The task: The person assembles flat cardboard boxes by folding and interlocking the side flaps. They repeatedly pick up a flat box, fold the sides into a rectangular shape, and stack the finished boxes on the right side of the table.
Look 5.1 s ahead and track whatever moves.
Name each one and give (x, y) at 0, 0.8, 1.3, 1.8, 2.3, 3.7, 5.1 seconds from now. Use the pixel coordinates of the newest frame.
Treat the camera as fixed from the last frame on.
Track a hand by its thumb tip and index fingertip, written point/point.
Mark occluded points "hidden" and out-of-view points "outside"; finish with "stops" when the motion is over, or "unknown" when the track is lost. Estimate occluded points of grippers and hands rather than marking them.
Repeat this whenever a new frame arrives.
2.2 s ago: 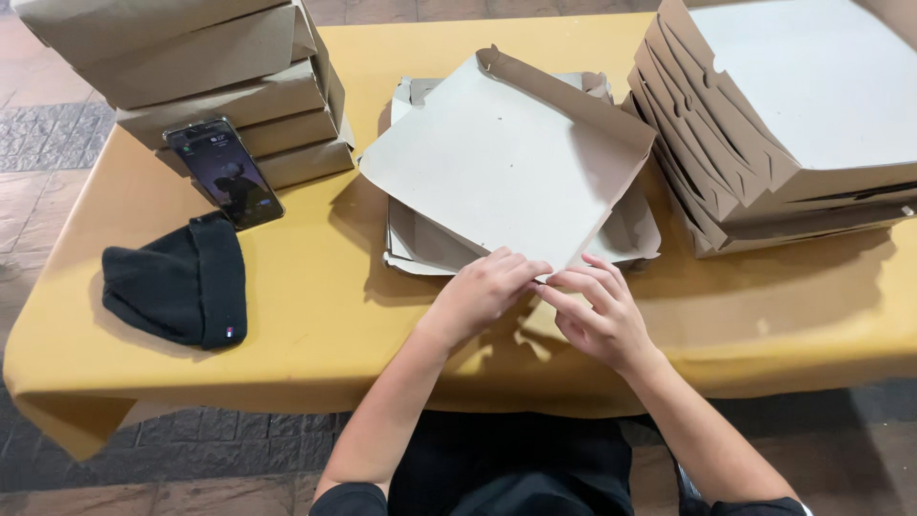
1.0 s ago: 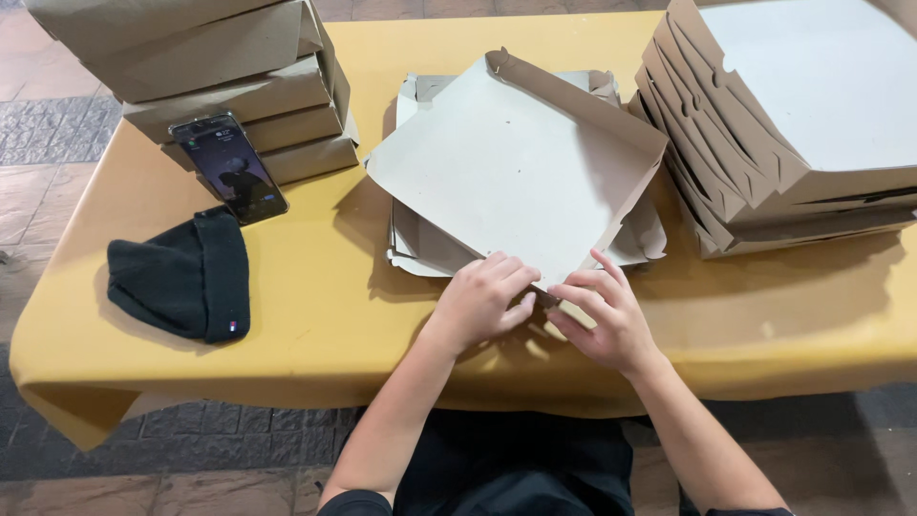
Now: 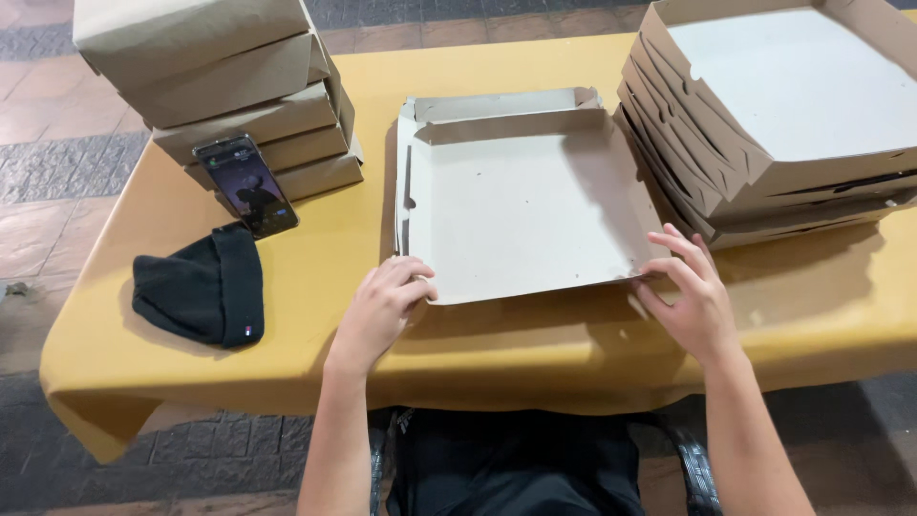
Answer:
cardboard box tray with white inside: (527, 205) (507, 201) (506, 202) (505, 192) (502, 188) (503, 207) (503, 205)
left hand: (423, 294)/(428, 302) (487, 331)/(489, 332) (466, 321)/(482, 324) (483, 299)/(488, 277) (483, 294)/(493, 292) (408, 295)/(416, 296) (479, 337)/(481, 328)
right hand: (637, 281)/(645, 272) (491, 344)/(492, 331) (484, 349)/(484, 347) (492, 323)/(489, 318) (489, 313)/(490, 308) (598, 293)/(603, 288) (480, 346)/(485, 338)

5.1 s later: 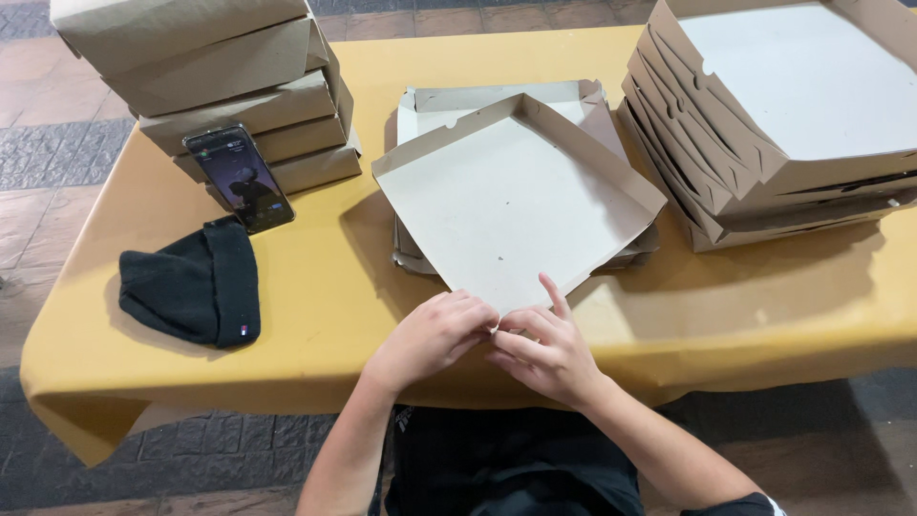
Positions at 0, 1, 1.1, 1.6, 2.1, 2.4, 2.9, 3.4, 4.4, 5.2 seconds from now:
left hand: (486, 339)/(489, 330) (479, 316)/(498, 319) (477, 314)/(496, 318) (478, 308)/(500, 317) (470, 312)/(510, 294) (482, 311)/(498, 298) (489, 311)/(495, 303) (483, 310)/(495, 305) (490, 305)/(497, 301) (480, 319)/(463, 309)
right hand: (489, 349)/(494, 341) (497, 346)/(486, 331) (506, 344)/(486, 329) (499, 336)/(488, 321) (497, 330)/(488, 323) (497, 329)/(489, 325) (502, 336)/(493, 333) (503, 334)/(500, 332) (513, 332)/(500, 326) (544, 298)/(546, 268)

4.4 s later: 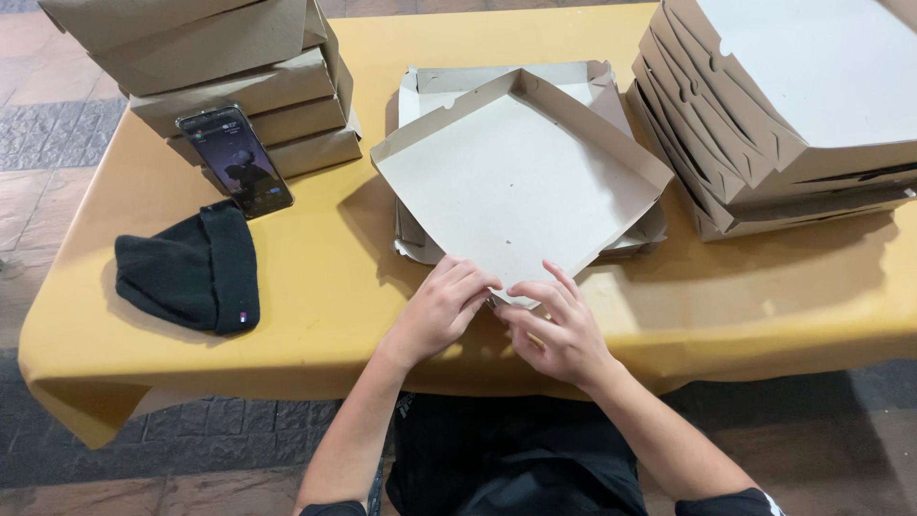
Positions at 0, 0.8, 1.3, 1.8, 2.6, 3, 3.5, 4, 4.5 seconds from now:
cardboard box tray with white inside: (519, 183) (502, 183) (497, 190) (659, 122) outside (883, 49) (864, 51) (869, 55) (864, 49)
left hand: (491, 293)/(499, 288) (481, 307)/(464, 297) (463, 328)/(442, 328) (584, 292)/(559, 294) (842, 163)/(828, 156) (847, 156)/(834, 138) (831, 150)/(828, 131) (858, 142)/(856, 125) (842, 149)/(849, 125)
right hand: (515, 320)/(501, 314) (547, 286)/(549, 255) (659, 238)/(689, 201) (852, 218)/outside outside outside outside outside outside

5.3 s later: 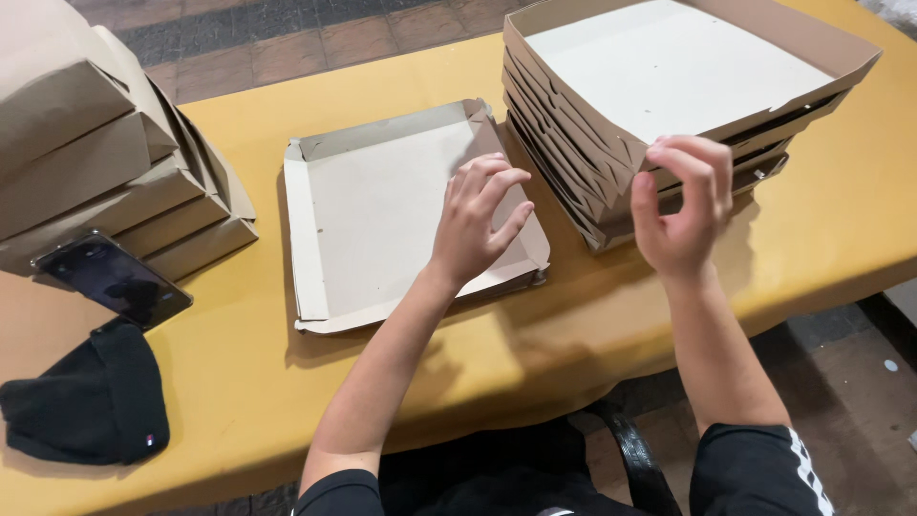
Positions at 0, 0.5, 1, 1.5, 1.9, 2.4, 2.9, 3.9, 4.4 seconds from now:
cardboard box tray with white inside: (401, 215) (401, 215) (405, 209) (401, 206) (400, 206) (400, 210) (407, 212) (376, 218) (375, 214)
left hand: (533, 205)/(528, 177) (455, 293)/(449, 258) (426, 285)/(423, 286) (418, 277)/(416, 277) (421, 279)/(418, 280) (425, 289)/(418, 281) (344, 328)/(340, 325) (374, 339)/(385, 325) (376, 335)/(389, 309)
right hand: (645, 169)/(651, 153) (517, 262)/(509, 237) (548, 240)/(535, 223) (539, 236)/(537, 212) (525, 242)/(539, 216) (528, 241)/(539, 219) (540, 232)/(556, 222) (423, 337)/(405, 325) (396, 341)/(385, 342)

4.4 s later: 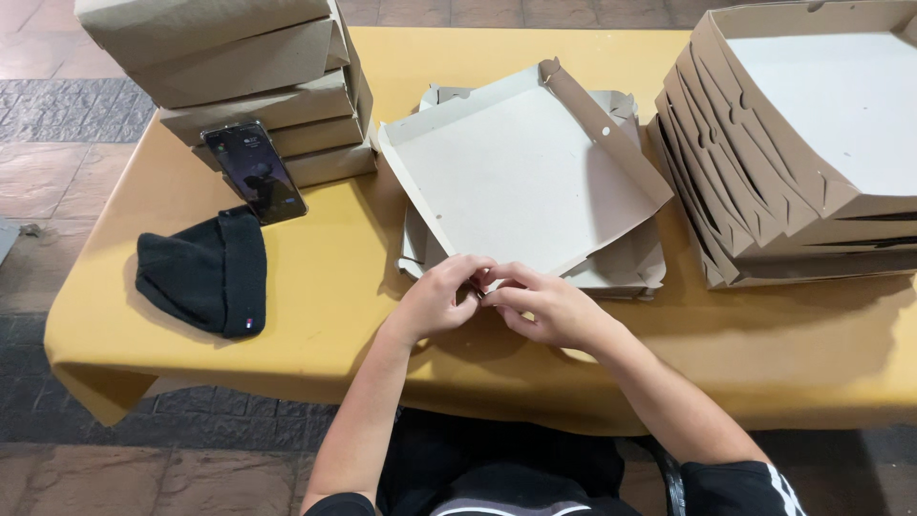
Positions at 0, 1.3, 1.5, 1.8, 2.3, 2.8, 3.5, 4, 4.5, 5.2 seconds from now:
cardboard box tray with white inside: (523, 178) (531, 174) (534, 175) (534, 189) (541, 203) (535, 197) (507, 208) (508, 200) (511, 190) (514, 189)
left hand: (476, 295)/(499, 274) (429, 259)/(455, 240) (428, 256)/(449, 239) (422, 253)/(438, 237) (423, 243)/(417, 255) (448, 300)/(450, 293) (528, 345)/(530, 335) (508, 326)/(514, 318) (509, 318)/(529, 301) (498, 304)/(530, 293)
right hand: (500, 306)/(491, 304) (493, 297)/(495, 276) (506, 295)/(506, 284) (529, 309)/(519, 300) (585, 323)/(564, 315) (640, 280)/(624, 270) (563, 312)/(550, 279) (530, 339)/(520, 331) (535, 332)/(521, 324) (525, 320)/(519, 306)

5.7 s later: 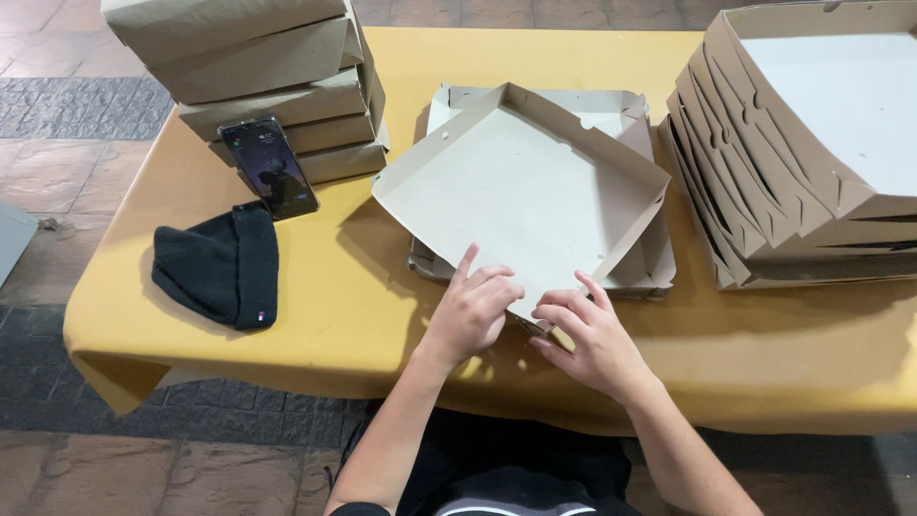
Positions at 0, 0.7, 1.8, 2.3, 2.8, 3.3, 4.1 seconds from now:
cardboard box tray with white inside: (520, 201) (532, 212) (557, 209) (557, 209) (559, 206) stops
left hand: (500, 299)/(524, 294) (393, 276)/(420, 273) (502, 336)/(504, 324) (494, 329)/(500, 331) (505, 312)/(513, 311) (497, 306)/(518, 320) (497, 312)/(511, 315)
right hand: (532, 337)/(534, 313) (608, 326)/(609, 322) (504, 347)/(516, 343) (509, 351)/(517, 356) (513, 338)/(515, 337) (514, 336)/(518, 330) (505, 322)/(509, 317)

